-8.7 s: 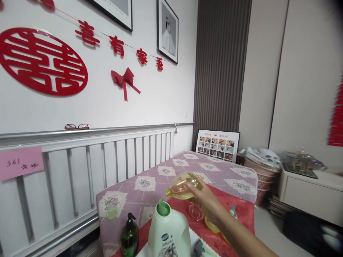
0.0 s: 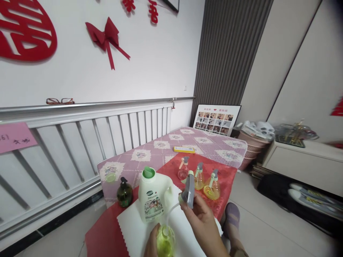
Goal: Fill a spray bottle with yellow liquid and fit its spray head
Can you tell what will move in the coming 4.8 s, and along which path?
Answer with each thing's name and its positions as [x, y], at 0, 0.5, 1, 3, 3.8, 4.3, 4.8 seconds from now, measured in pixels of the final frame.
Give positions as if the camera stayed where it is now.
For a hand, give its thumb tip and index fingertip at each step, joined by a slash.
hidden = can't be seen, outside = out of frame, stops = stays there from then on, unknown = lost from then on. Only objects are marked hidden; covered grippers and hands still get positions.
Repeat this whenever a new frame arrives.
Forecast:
translucent yellow-green spray bottle: hidden hidden [170, 248] [163, 254] [169, 251] stops
gray and green trigger spray head: [189, 191] [174, 211] [180, 222] [165, 235] [161, 239] stops
right hand: [180, 200]/[180, 196] [171, 223]/[167, 212] [175, 234]/[171, 221] [170, 251]/[163, 241] [166, 251]/[162, 239] [167, 249]/[162, 237] [167, 250]/[166, 245]

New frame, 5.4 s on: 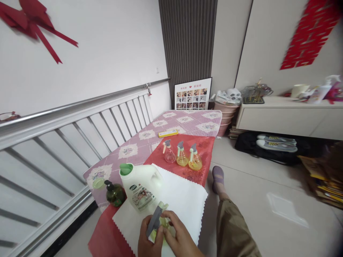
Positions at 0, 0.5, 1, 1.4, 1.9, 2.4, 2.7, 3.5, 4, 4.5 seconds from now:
gray and green trigger spray head: [155, 220] [158, 218] [160, 209] [158, 215] [157, 217] [159, 218] [157, 222] [156, 220] [157, 220] [159, 223]
right hand: [166, 226]/[161, 216] [159, 229]/[157, 223] [157, 222]/[153, 219] [158, 227]/[151, 223] [160, 226]/[152, 222] [162, 229]/[160, 224] [160, 231]/[157, 221] [155, 229]/[155, 215] [154, 226]/[155, 211] [168, 229]/[163, 213]

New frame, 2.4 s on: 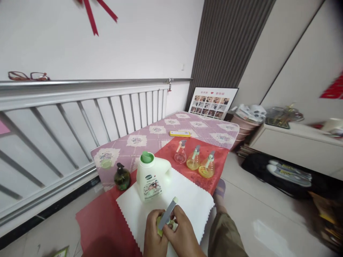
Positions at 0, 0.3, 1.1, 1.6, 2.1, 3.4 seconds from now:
gray and green trigger spray head: [167, 214] [164, 217] [163, 215] [166, 215] [166, 219] [165, 223]
left hand: [165, 223]/[161, 212] [165, 222]/[161, 211] [166, 222]/[162, 213] [168, 220]/[163, 215] [165, 221]/[161, 210] [167, 230]/[161, 207]
right hand: [169, 226]/[169, 221] [166, 227]/[165, 217] [162, 224]/[161, 210] [164, 221]/[164, 206] [176, 228]/[170, 210] [166, 224]/[165, 219]

